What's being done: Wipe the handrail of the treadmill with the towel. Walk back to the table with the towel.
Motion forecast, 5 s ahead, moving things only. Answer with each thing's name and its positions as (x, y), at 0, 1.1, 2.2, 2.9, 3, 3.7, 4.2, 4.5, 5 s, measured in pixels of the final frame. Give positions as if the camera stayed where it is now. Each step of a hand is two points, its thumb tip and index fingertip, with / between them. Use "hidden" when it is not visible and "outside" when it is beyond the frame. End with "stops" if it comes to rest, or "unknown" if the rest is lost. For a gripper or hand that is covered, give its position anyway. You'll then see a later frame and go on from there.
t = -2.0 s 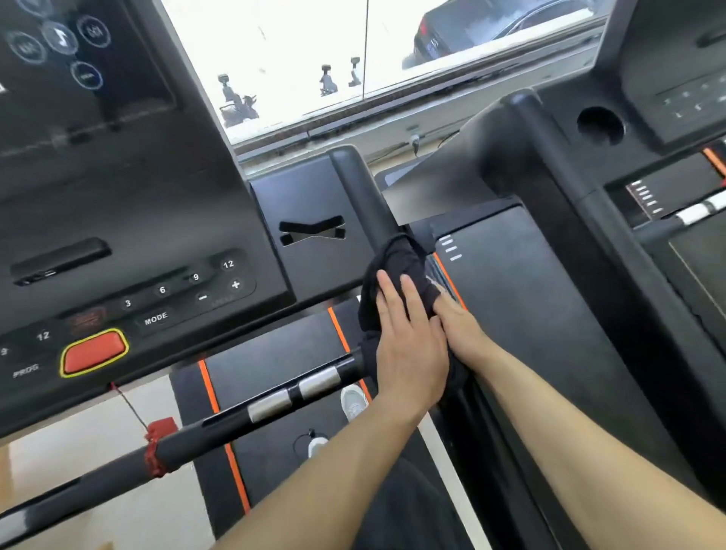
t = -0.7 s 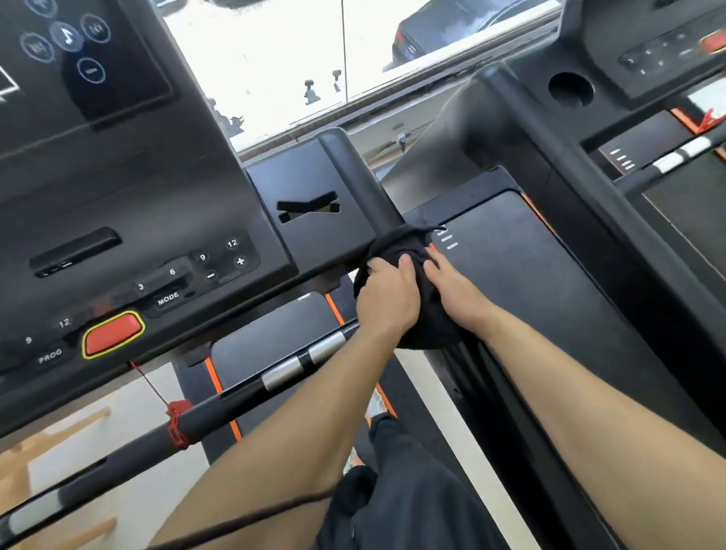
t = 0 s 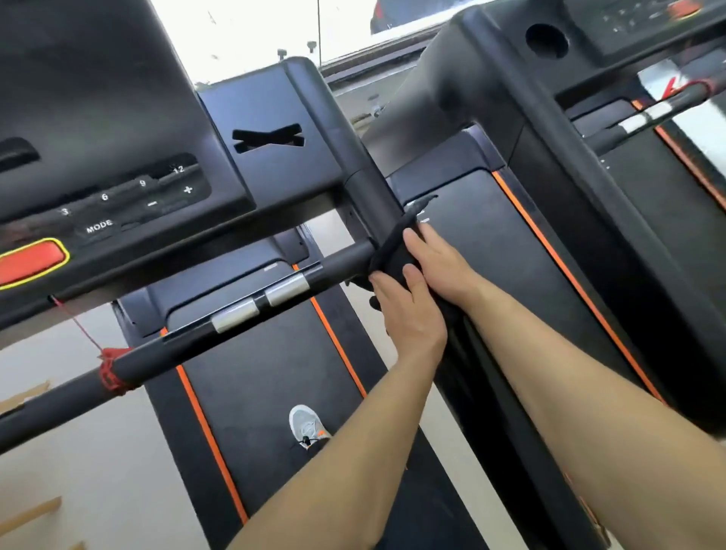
black towel: (406, 263) (460, 342) (561, 517) (572, 539) (566, 530) (558, 529) outside outside outside
left hand: (404, 267)/(389, 263) (470, 313)/(404, 295) (572, 507)/(503, 472) (556, 547)/(510, 502) (547, 538)/(501, 484) (545, 549)/(545, 524) outside outside outside
right hand: (405, 230)/(396, 233) (458, 308)/(435, 326) (572, 494)/(564, 512) outside/(596, 527) outside/(585, 514) outside/(590, 506) outside outside outside

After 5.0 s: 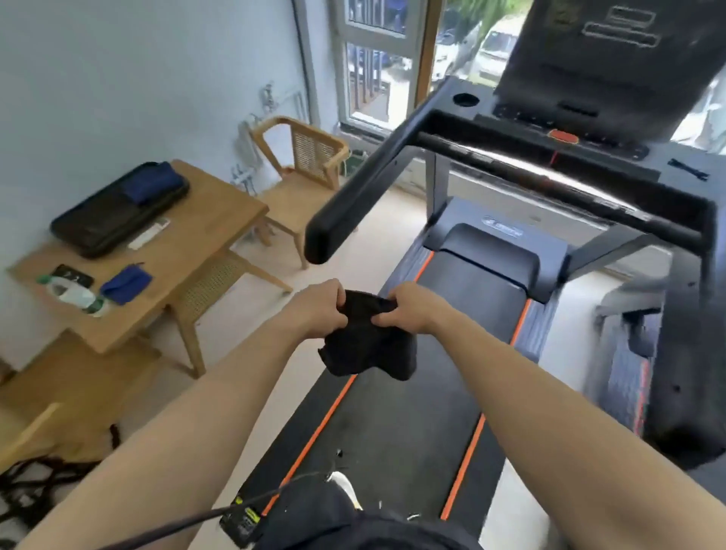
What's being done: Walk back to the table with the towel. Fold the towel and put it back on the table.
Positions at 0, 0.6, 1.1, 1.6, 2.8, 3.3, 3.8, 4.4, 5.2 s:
black towel: (368, 336) (154, 419) outside outside outside (73, 377) (163, 281) (177, 224) (163, 228)
left hand: (339, 320)/(341, 307) (92, 440)/(77, 436) outside outside outside (63, 359)/(58, 360) (145, 256)/(139, 260) (157, 225)/(156, 230) (147, 261)/(152, 257)
right hand: (372, 320)/(390, 321) (139, 411)/(156, 381) outside outside outside (99, 351)/(114, 356) (179, 258)/(189, 265) (187, 219)/(201, 213) (200, 218)/(197, 221)

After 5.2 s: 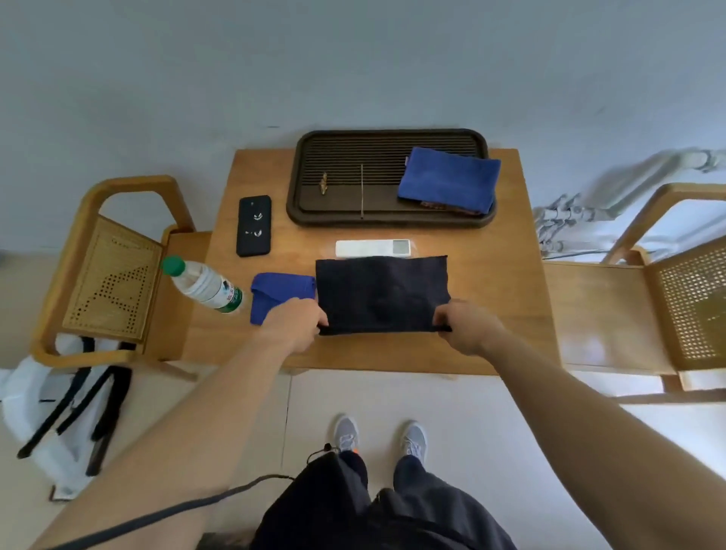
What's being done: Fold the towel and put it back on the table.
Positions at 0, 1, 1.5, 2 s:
black towel: (382, 295) (384, 307) (360, 310) (357, 311)
left hand: (314, 329)/(328, 321) (378, 327)/(384, 310) (323, 312)/(329, 308) (347, 323)/(344, 319)
right hand: (444, 331)/(435, 329) (432, 299)/(434, 296) (347, 305)/(355, 297) (372, 324)/(367, 311)

